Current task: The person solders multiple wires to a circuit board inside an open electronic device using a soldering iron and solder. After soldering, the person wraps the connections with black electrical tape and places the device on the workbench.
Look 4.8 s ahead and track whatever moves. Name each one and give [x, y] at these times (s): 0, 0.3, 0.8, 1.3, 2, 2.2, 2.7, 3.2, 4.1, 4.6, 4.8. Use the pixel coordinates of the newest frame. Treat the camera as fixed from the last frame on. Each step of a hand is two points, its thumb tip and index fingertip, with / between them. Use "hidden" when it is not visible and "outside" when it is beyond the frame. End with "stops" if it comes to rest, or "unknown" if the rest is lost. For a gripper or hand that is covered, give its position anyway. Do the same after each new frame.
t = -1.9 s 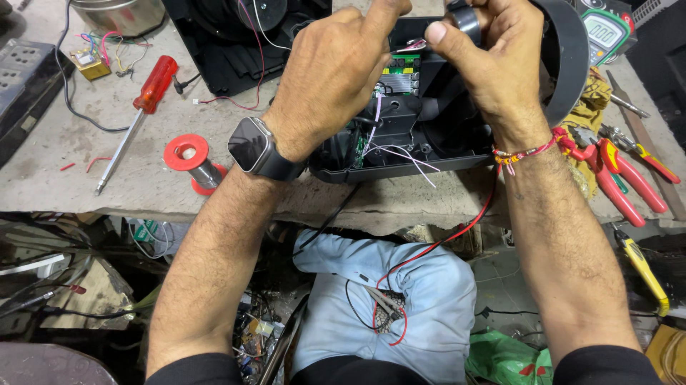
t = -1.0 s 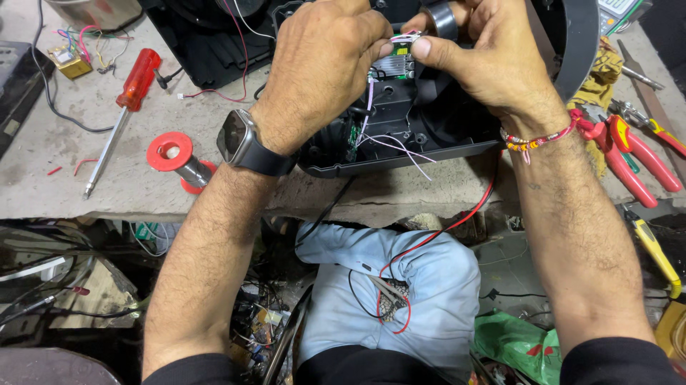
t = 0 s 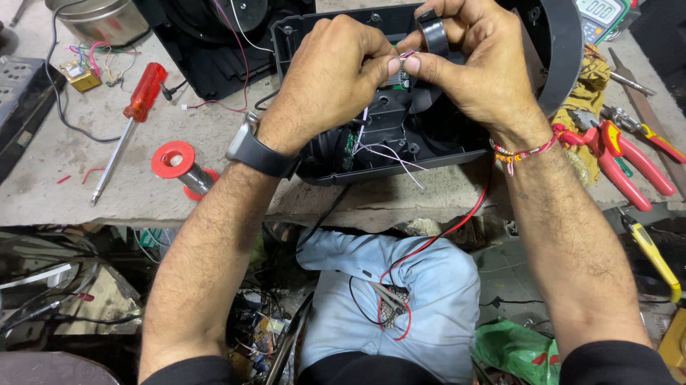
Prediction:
black electrical tape roll: [433, 34] [443, 4] [402, 35] [396, 42] [381, 41] [377, 45] [377, 29] [371, 31] [364, 18] [364, 29] [358, 32]
pink and white wire bundle: [405, 56] [389, 24] [383, 18] [385, 22] [394, 29] [389, 36] [384, 44] [374, 55] [379, 43] stops
left hand: [400, 63]/[390, 62] [378, 31]/[377, 17] [372, 34]/[378, 15] [381, 32]/[379, 28] [381, 16]/[360, 1] [366, 22]/[357, 23] [379, 59]/[370, 38] [370, 56]/[359, 44] [368, 49]/[363, 46] [368, 54]/[342, 48] [368, 59]/outside
right hand: [410, 57]/[422, 15] [439, 18]/outside [413, 54]/outside [398, 56]/outside [395, 41]/[388, 25] [391, 46]/[384, 33] [388, 59]/[390, 11] [382, 58]/[410, 16] [387, 43]/[384, 41] [389, 50]/[391, 48] [391, 51]/[389, 51]

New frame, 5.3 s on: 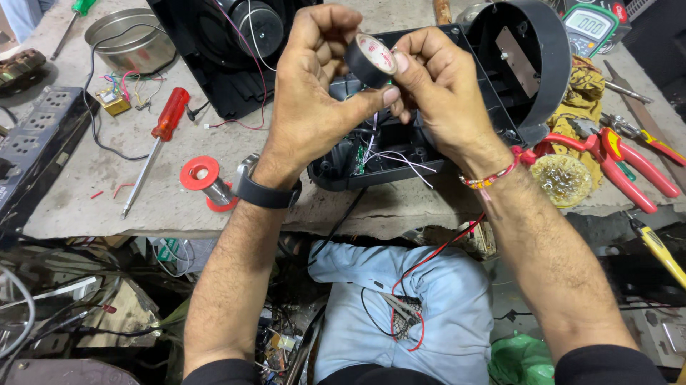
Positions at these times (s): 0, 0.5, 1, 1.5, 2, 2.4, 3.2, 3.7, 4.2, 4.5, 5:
black electrical tape roll: [371, 60] [357, 53] [374, 69] [391, 87] [394, 64] [386, 54] [398, 62] [402, 70] [403, 68] [402, 67] [403, 75]
pink and white wire bundle: [394, 56] [387, 64] [368, 93] [388, 73] [379, 68] [384, 73] [383, 82] [385, 92] [388, 95] [387, 94] [383, 103]
left hand: [390, 93]/[351, 18] [376, 75]/outside [368, 75]/[336, 1] [382, 78]/[388, 65] [377, 76]/[365, 81] [371, 80]/[371, 72] [375, 90]/[375, 72] [372, 98]/[375, 82] [373, 102]/[378, 85] [373, 102]/[376, 83] [369, 102]/[371, 92]
right hand: [396, 58]/[394, 62] [397, 71]/[396, 55] [369, 93]/[359, 81] [390, 111]/[394, 105] [390, 82]/[398, 81] [390, 79]/[391, 68] [399, 87]/[400, 79] [400, 97]/[402, 88] [401, 97]/[404, 92] [400, 96]/[403, 90] [394, 105]/[401, 100]

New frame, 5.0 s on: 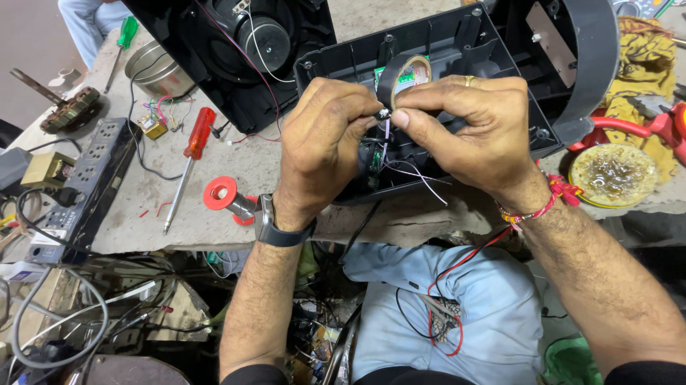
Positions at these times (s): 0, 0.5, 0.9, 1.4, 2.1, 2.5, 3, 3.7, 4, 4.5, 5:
black electrical tape roll: [404, 80] [406, 86] [407, 88] [403, 88] [397, 87] [397, 91] [392, 91] [396, 84] [394, 85] [394, 89] [388, 91]
pink and white wire bundle: [385, 113] [376, 121] [376, 123] [377, 121] [374, 120] [378, 124] [375, 126] [368, 113] [369, 115] [374, 120] [372, 124]
left hand: [371, 113]/[368, 105] [366, 116]/[363, 112] [366, 120]/[363, 116] [368, 119]/[365, 113] [364, 120]/[360, 114] [366, 123]/[365, 115] [350, 127]/[361, 119] [368, 116]/[356, 107] [369, 116]/[357, 109] [369, 118]/[362, 114] [364, 122]/[359, 118]
right hand: [398, 114]/[405, 108] [385, 119]/[395, 111] [389, 125]/[399, 115] [386, 121]/[393, 110] [386, 119]/[391, 111] [390, 125]/[395, 114] [386, 127]/[388, 123] [385, 116]/[387, 110] [383, 117]/[388, 112] [384, 121]/[384, 115] [380, 125]/[380, 121]

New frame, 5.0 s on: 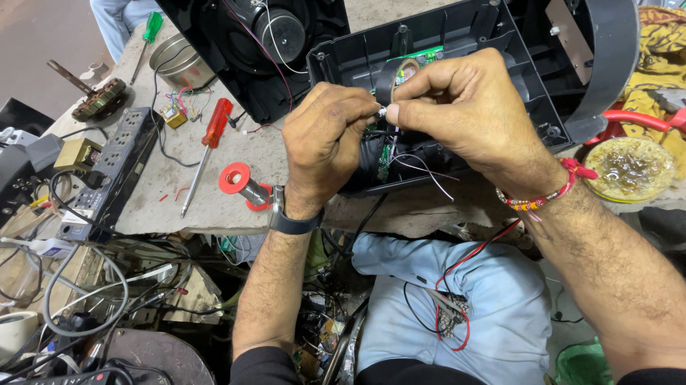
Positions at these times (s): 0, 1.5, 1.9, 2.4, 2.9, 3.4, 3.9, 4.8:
black electrical tape roll: [398, 79] [401, 68] [393, 76] [384, 65] [377, 68] [386, 57] [402, 84] [395, 95]
pink and white wire bundle: [382, 111] [376, 82] [367, 82] [374, 92] [390, 94] [387, 96] [385, 101] [378, 93]
left hand: [373, 110]/[368, 105] [368, 92]/[366, 79] [372, 91]/[364, 73] [372, 94]/[367, 88] [374, 99]/[375, 90] [375, 94]/[362, 91] [379, 97]/[367, 94] [371, 95]/[371, 77]
right hand: [389, 113]/[389, 109] [388, 100]/[392, 79] [389, 109]/[383, 85] [387, 93]/[385, 75] [402, 110]/[380, 65] [411, 67]/[397, 55] [424, 47]/[406, 83] [391, 124]/[407, 116]

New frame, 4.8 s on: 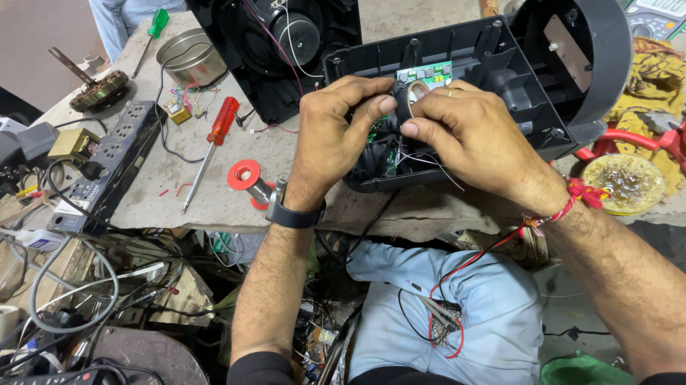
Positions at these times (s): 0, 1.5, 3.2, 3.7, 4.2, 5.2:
black electrical tape roll: [412, 101] [414, 85] hidden hidden hidden hidden
pink and white wire bundle: [394, 98] [393, 96] hidden hidden [379, 94] [416, 113]
right hand: [406, 128]/[421, 122] [398, 101]/[410, 100] [321, 163]/[347, 164] unknown

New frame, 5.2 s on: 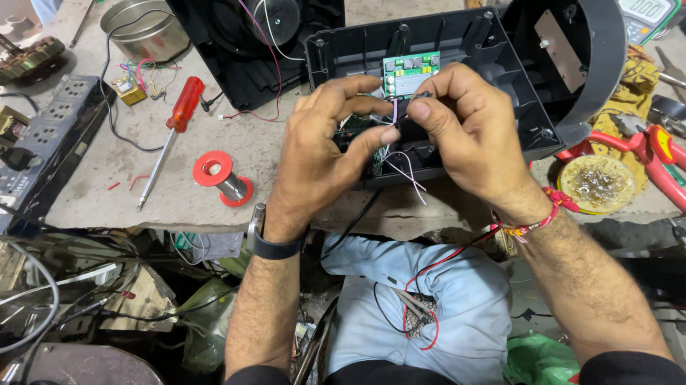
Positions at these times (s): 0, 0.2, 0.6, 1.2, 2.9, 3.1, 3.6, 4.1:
black cable with red end and white connector: [316, 104] [316, 104] [316, 104] [316, 104] [321, 146] [314, 173] [458, 189] [497, 222]
left hand: [397, 130]/[376, 82] [397, 124]/[390, 105] [402, 123]/[398, 112] [414, 115]/[397, 104] [304, 158]/[317, 131] [392, 199]/[401, 186] [467, 248]/[468, 228] [362, 137]/[357, 126]
right hand: [414, 105]/[419, 106] [436, 94]/[416, 97] [434, 107]/[429, 97] [446, 100]/[446, 75] unknown

